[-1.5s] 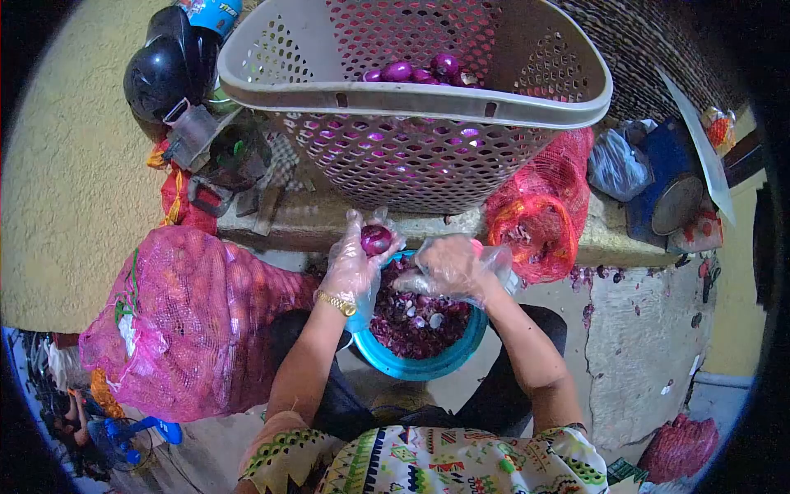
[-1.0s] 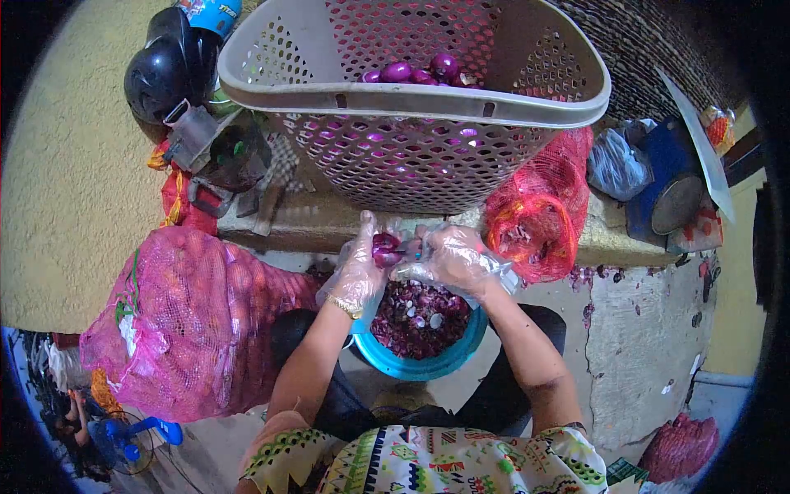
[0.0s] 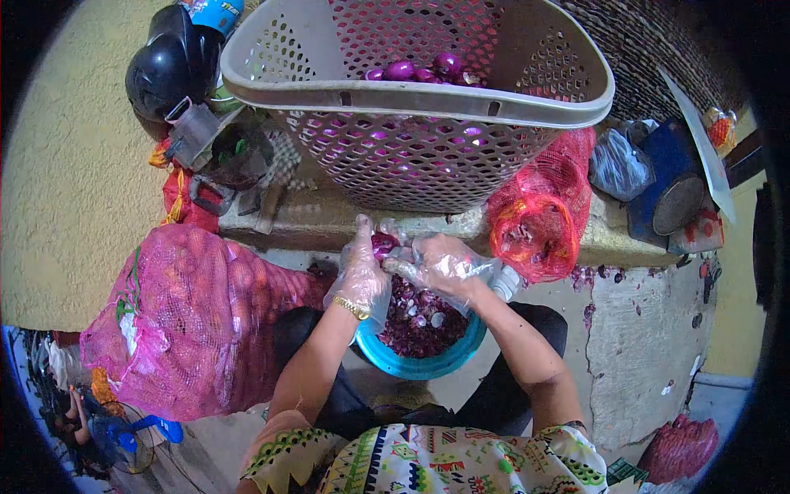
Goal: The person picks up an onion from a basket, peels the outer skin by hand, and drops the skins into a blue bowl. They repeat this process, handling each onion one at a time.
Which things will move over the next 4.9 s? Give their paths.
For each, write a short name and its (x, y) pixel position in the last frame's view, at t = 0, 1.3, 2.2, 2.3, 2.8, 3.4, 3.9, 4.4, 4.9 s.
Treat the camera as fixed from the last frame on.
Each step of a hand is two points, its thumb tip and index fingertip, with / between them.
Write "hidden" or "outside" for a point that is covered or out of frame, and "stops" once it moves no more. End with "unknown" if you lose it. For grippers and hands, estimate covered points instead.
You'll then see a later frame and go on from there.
small knife with pink handle: (411, 253) (411, 254) (418, 266) (415, 272) (420, 243) (420, 250) (421, 259) (421, 244) (419, 250)
left hand: (359, 213)/(381, 226) (356, 213)/(377, 222) (370, 221)/(382, 221) (365, 219)/(380, 218) (381, 214)/(399, 221) (379, 215)/(397, 221) (374, 212)/(392, 226) (377, 210)/(398, 226) (378, 211)/(399, 229)
right hand: (391, 268)/(413, 258) (391, 260)/(410, 263) (401, 307)/(431, 284) (403, 305)/(427, 280) (399, 272)/(421, 245) (399, 265)/(420, 256) (400, 286)/(429, 270) (400, 271)/(423, 242) (397, 267)/(422, 259)

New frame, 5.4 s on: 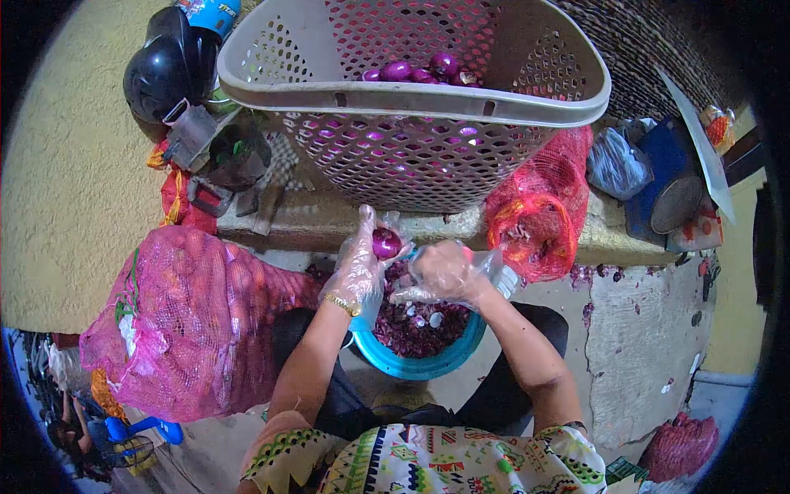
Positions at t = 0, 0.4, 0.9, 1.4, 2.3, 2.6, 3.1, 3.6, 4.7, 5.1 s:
small knife with pink handle: (416, 263) (417, 243) (416, 249) (419, 257) (419, 248) (419, 254) (416, 244) (417, 249) (417, 252) (422, 241)
left hand: (363, 205)/(385, 221) (371, 208)/(393, 227) (369, 211)/(393, 226) (362, 210)/(386, 221) (370, 212)/(397, 228) (369, 214)/(393, 227) (371, 211)/(395, 224) (373, 212)/(399, 225) (377, 211)/(399, 227) (379, 216)/(393, 216)
right hand: (399, 300)/(426, 278) (396, 273)/(420, 246) (398, 265)/(417, 254) (396, 286)/(422, 261) (398, 273)/(421, 253) (395, 270)/(420, 256) (394, 274)/(423, 251) (396, 269)/(425, 253) (398, 270)/(421, 257) (403, 262)/(428, 247)

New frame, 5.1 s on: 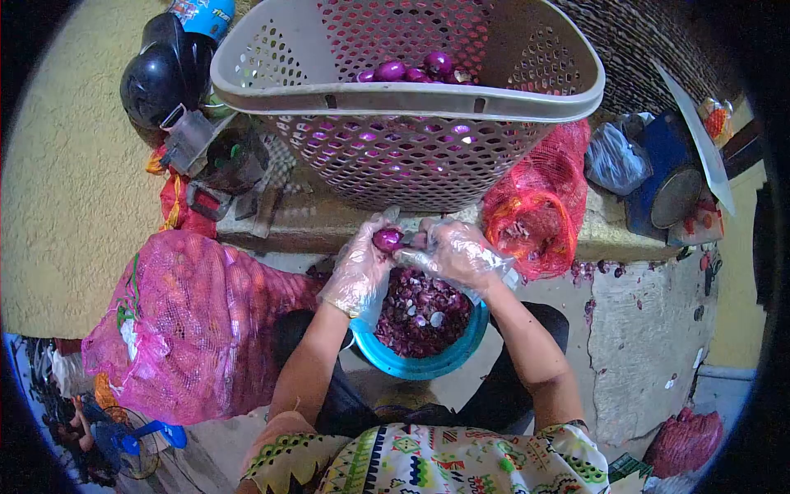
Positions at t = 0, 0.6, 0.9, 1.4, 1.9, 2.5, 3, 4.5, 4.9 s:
left hand: (376, 215)/(390, 215) (381, 226)/(388, 213) (390, 232)/(395, 213) (394, 235)/(394, 209) (382, 223)/(385, 206) (368, 206)/(389, 210) (377, 213)/(405, 228) (387, 210)/(403, 221) (394, 216)/(407, 223)
right hand: (400, 260)/(425, 245) (406, 247)/(426, 230) (404, 252)/(429, 231) (405, 245)/(422, 237) (399, 271)/(423, 262) (402, 270)/(425, 251) (402, 265)/(423, 239) (398, 269)/(423, 244) (398, 259)/(426, 242)

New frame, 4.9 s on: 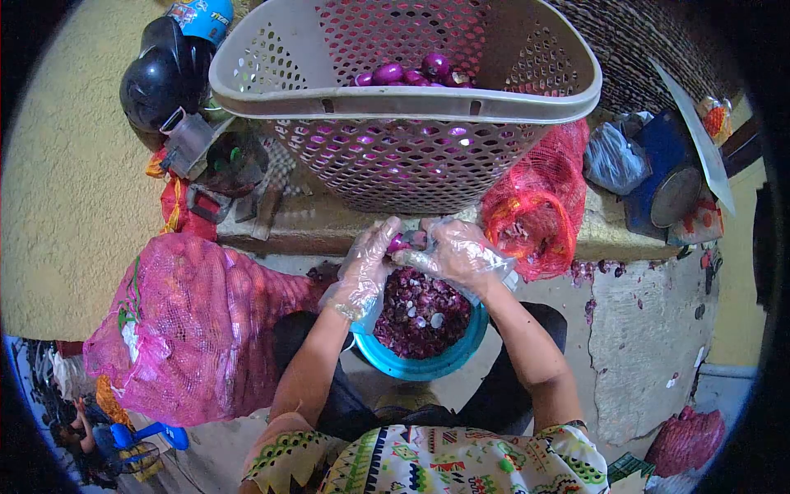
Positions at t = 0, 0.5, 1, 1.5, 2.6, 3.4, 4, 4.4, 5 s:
small knife with pink handle: (418, 240) (418, 251) (418, 235) (417, 243) (417, 241) (418, 241) (417, 244) (417, 246) (414, 257)
left hand: (392, 218)/(405, 225) (380, 214)/(392, 227) (382, 213)/(404, 222) (383, 217)/(401, 229) (386, 216)/(403, 226) (386, 215)/(401, 239) (390, 219)/(401, 239) (389, 226)/(395, 233) (372, 208)/(384, 215)
right hand: (396, 261)/(424, 243) (393, 276)/(425, 260) (397, 265)/(424, 235) (396, 262)/(419, 250) (398, 263)/(423, 244) (398, 268)/(425, 248) (398, 266)/(423, 252) (399, 262)/(420, 251) (397, 280)/(423, 264)

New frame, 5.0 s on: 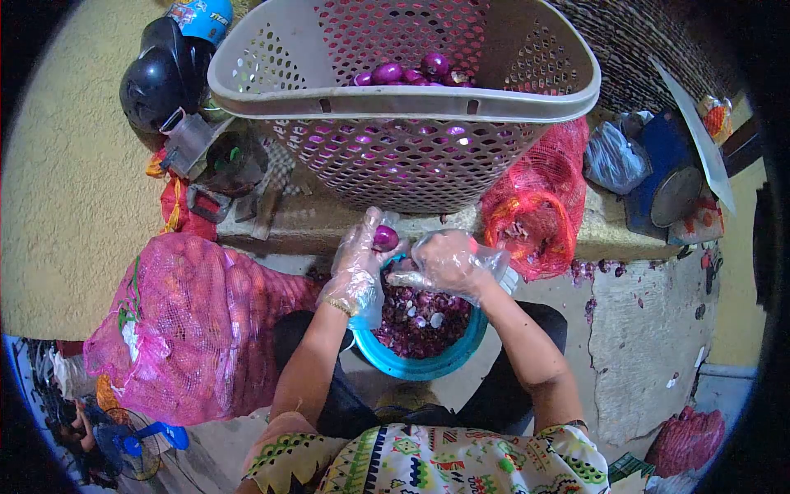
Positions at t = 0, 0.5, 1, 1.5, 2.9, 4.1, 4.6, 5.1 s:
small knife with pink handle: (413, 257) (416, 237) (416, 242) (413, 248) (414, 241) (414, 241) (413, 246) (412, 259)
left hand: (372, 208)/(384, 215) (382, 215)/(398, 216) (389, 219)/(403, 225) (386, 216)/(396, 224) (379, 215)/(398, 227) (379, 215)/(397, 222) (374, 211)/(393, 225) (358, 205)/(379, 217)
right hand: (396, 280)/(423, 264) (397, 265)/(418, 239) (395, 265)/(418, 245) (394, 267)/(420, 254) (396, 260)/(416, 249) (394, 259)/(419, 250) (393, 261)/(417, 257) (393, 285)/(421, 268)

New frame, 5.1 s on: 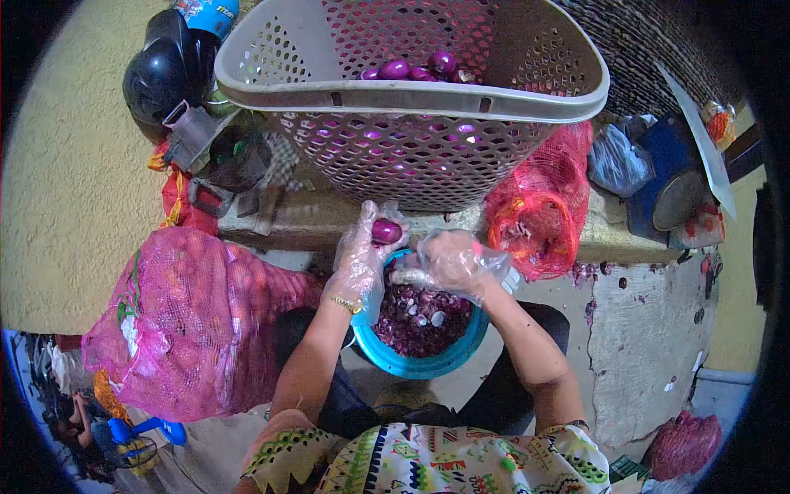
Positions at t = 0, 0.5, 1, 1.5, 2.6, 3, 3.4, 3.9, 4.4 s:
small knife with pink handle: (416, 257) (423, 233) (418, 245) (422, 237) (417, 244) (420, 236) (418, 242) (422, 253) (423, 236)
left hand: (363, 201)/(384, 213) (388, 209)/(406, 219) (386, 210)/(399, 224) (389, 214)/(397, 226) (382, 207)/(397, 229) (387, 211)/(403, 229) (384, 211)/(404, 227) (374, 205)/(392, 216) (379, 203)/(408, 219)
right hand: (397, 282)/(425, 266) (403, 256)/(431, 235) (400, 260)/(428, 247) (402, 260)/(431, 242) (400, 268)/(427, 249) (400, 260)/(428, 239) (398, 258)/(425, 244) (400, 281)/(426, 264) (404, 259)/(431, 239)

